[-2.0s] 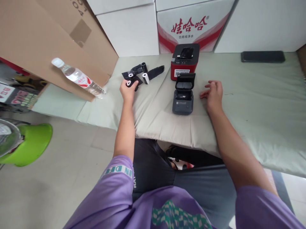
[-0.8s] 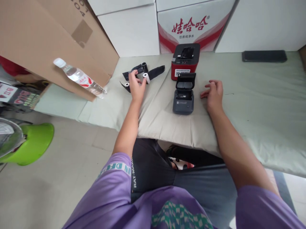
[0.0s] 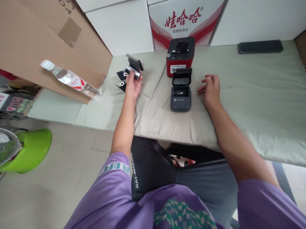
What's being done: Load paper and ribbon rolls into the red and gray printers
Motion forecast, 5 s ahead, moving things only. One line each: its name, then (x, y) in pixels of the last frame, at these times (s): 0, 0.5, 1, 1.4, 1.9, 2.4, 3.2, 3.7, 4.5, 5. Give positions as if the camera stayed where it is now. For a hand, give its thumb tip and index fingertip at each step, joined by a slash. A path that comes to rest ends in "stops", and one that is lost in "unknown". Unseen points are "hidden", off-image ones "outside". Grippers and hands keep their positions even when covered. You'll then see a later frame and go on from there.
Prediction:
white paper roll with black tail: (133, 72) (144, 78) (175, 76) (183, 90) (182, 91) (182, 94) hidden hidden hidden hidden
left hand: (130, 67)/(136, 69) (144, 70)/(146, 75) (180, 74)/(176, 79) (187, 95)/(182, 93) (184, 94)/(183, 91) (190, 87)/(185, 92) (187, 92)/(183, 92) (179, 80)/(180, 78) (181, 92)/(183, 86) (165, 72)/(173, 74)
right hand: (208, 72)/(205, 78) (207, 73)/(204, 78) (207, 73)/(201, 78) (206, 74)/(199, 78) (206, 73)/(199, 78) (206, 73)/(198, 76) (196, 81)/(189, 74) (191, 85)/(187, 77) (185, 91)/(183, 82) (172, 108)/(196, 88)

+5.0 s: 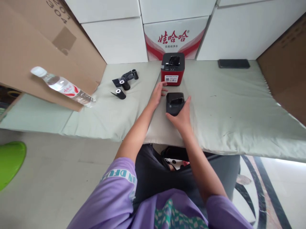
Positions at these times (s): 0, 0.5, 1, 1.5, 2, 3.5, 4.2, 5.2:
gray portable printer: (175, 103) (204, 76) (199, 76) (199, 79) stops
red and black printer: (173, 69) (173, 69) (173, 69) (174, 69) (173, 94) (173, 97) stops
right hand: (168, 114)/(188, 96) (193, 84)/(225, 68) (191, 80)/(216, 66) (172, 65)/(181, 60) (167, 107)/(184, 86) (167, 116)/(185, 97) (168, 115)/(185, 94) (169, 114)/(186, 93)

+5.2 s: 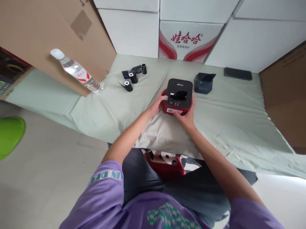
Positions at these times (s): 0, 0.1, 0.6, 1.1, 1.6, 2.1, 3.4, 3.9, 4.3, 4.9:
black ribbon roll with grayish tail: hidden hidden hidden (179, 95) (179, 95) (179, 95) (182, 91) (143, 59) (143, 76) (147, 76)
left hand: (166, 95)/(169, 88) (166, 96)/(169, 89) (166, 96)/(168, 87) (166, 96)/(166, 89) (165, 96)/(167, 89) (165, 94)/(167, 90) (175, 94)/(180, 91) (147, 58)/(146, 56) (145, 75)/(147, 74) (136, 62)/(131, 63)

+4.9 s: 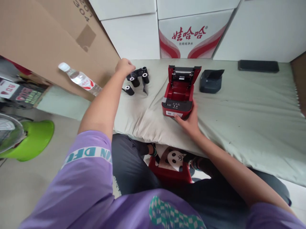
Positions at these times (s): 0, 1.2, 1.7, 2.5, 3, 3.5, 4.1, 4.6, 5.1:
black ribbon roll with glossy tail: (134, 81) (176, 85) (181, 90) (180, 92) (177, 103) (177, 103) (177, 103) (177, 103) (179, 94)
left hand: (136, 66)/(132, 68) (178, 91)/(175, 87) (176, 97)/(178, 94) (182, 95)/(181, 93) (176, 127)/(182, 118) (178, 173)/(177, 168) (175, 124)/(173, 130) (171, 104)/(171, 95) (172, 117)/(165, 90)
right hand: (174, 116)/(189, 97) (174, 117)/(190, 97) (174, 117)/(190, 98) (175, 116)/(190, 97) (197, 99)/(210, 79) (201, 87)/(196, 74) (185, 93)/(187, 80) (189, 97)/(186, 84) (189, 98)/(192, 81)

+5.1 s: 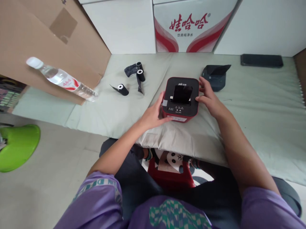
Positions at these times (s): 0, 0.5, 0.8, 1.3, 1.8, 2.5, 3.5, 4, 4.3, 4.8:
gray portable printer: (215, 78) (215, 78) (215, 78) (215, 78) (214, 77) (171, 102) (172, 107) stops
red and black printer: (181, 99) (179, 96) (187, 58) (183, 61) stops
black ribbon roll with glossy tail: (182, 94) (180, 91) (192, 45) (185, 49) stops
left hand: (174, 121)/(165, 90) (175, 115)/(167, 89) (183, 72)/(178, 56) (177, 73)/(170, 61) (166, 105)/(167, 95) (159, 96)/(163, 91) (161, 98)/(167, 94) (162, 99)/(168, 95) (164, 100)/(168, 92) (162, 99)/(164, 89)
right hand: (192, 97)/(195, 78) (178, 119)/(188, 80) (182, 74)/(199, 45) (186, 68)/(195, 52) (201, 86)/(229, 72) (162, 114)/(182, 88) (176, 106)/(191, 80) (176, 115)/(177, 90) (174, 125)/(176, 87) (177, 123)/(183, 82)

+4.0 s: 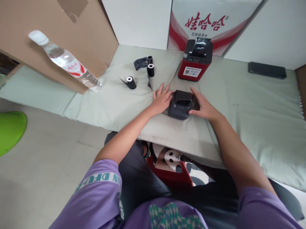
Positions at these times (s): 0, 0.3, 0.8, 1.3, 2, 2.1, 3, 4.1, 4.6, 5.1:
left hand: (171, 97)/(176, 93) (172, 98)/(176, 90) (170, 97)/(173, 87) (171, 96)/(173, 89) (169, 95)/(173, 90) (169, 95)/(174, 91) stops
right hand: (185, 114)/(186, 89) (183, 124)/(187, 86) (184, 122)/(195, 82) (187, 115)/(200, 79) (191, 102)/(193, 82) (192, 99)/(194, 83) (193, 100)/(191, 94) (188, 98)/(183, 102) (185, 98)/(181, 105) (184, 98)/(184, 97)

